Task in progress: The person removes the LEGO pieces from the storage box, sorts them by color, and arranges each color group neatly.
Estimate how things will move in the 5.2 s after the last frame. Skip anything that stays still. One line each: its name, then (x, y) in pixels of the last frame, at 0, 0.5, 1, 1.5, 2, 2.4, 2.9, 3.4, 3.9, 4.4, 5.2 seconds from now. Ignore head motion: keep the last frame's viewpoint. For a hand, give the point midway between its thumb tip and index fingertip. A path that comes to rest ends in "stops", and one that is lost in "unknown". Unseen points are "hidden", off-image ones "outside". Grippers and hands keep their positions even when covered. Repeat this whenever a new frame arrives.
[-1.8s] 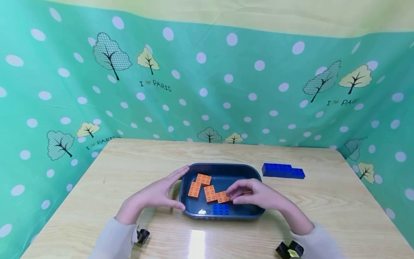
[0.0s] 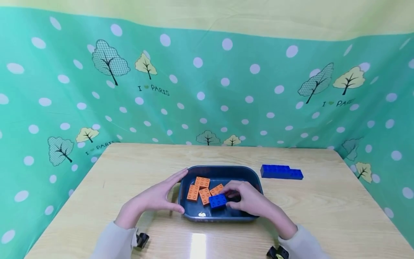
blue LEGO brick: (217, 201) (245, 174) (289, 158) (309, 164) (310, 174) stops
right hand: (220, 200) (248, 174) (296, 159) (316, 165) (316, 175) (313, 175) (314, 161) (287, 157) (258, 165) (233, 174) (219, 191)

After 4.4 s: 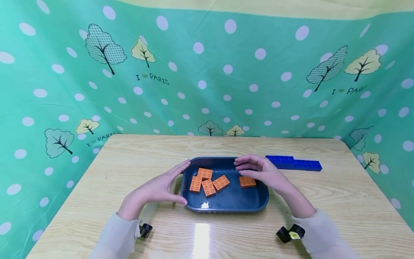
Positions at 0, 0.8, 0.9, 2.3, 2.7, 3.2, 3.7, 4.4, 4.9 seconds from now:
orange LEGO brick: (221, 183) (221, 184) (220, 185) (267, 162) (275, 171) (274, 177) stops
right hand: (236, 167) (221, 184) (222, 185) (272, 163) (280, 174) (279, 178) (280, 177) (270, 168) (231, 176)

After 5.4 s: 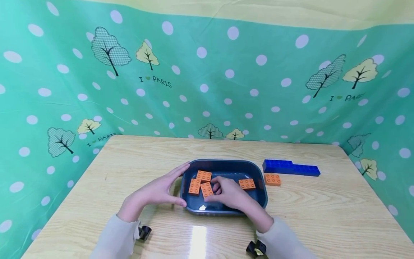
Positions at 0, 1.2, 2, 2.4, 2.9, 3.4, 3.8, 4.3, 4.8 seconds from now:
orange LEGO brick: (207, 190) (220, 179) (277, 163) (289, 178) (289, 182) stops
right hand: (205, 191) (222, 181) (283, 165) (295, 179) (294, 184) (293, 183) (295, 180) (266, 170) (212, 177)

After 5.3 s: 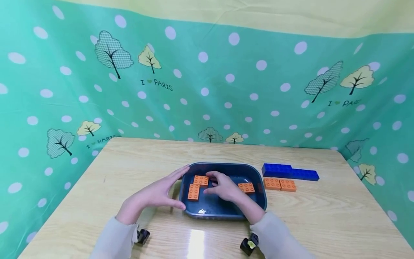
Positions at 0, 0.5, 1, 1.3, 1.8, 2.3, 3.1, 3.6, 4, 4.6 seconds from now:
orange LEGO brick: (201, 181) (199, 184) (197, 187) (197, 186) (199, 183) (214, 175) (265, 167) (301, 174) (306, 184) (305, 186)
right hand: (202, 183) (199, 189) (198, 189) (199, 185) (202, 180) (218, 174) (271, 165) (307, 175) (312, 184) (312, 186)

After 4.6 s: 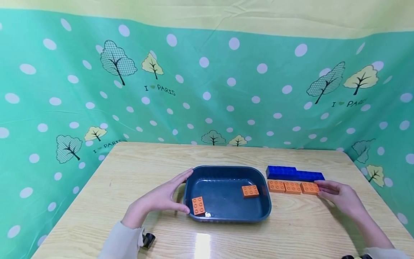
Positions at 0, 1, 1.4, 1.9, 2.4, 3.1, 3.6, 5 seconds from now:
orange LEGO brick: (198, 206) (198, 206) (198, 206) (198, 206) (198, 206) (200, 208) (199, 207) (229, 182)
right hand: (317, 189) (310, 176) (286, 173) (248, 177) (202, 198) (203, 206) (202, 207) (232, 182)

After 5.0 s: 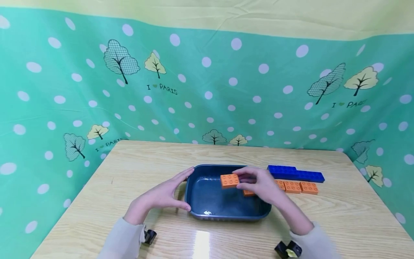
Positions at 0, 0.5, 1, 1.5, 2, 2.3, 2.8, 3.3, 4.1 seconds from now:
orange LEGO brick: (230, 181) (286, 171) (325, 177) (327, 188) (324, 189) stops
right hand: (233, 181) (290, 172) (331, 179) (334, 189) (330, 189) (328, 189) (332, 182) (313, 174) (261, 171)

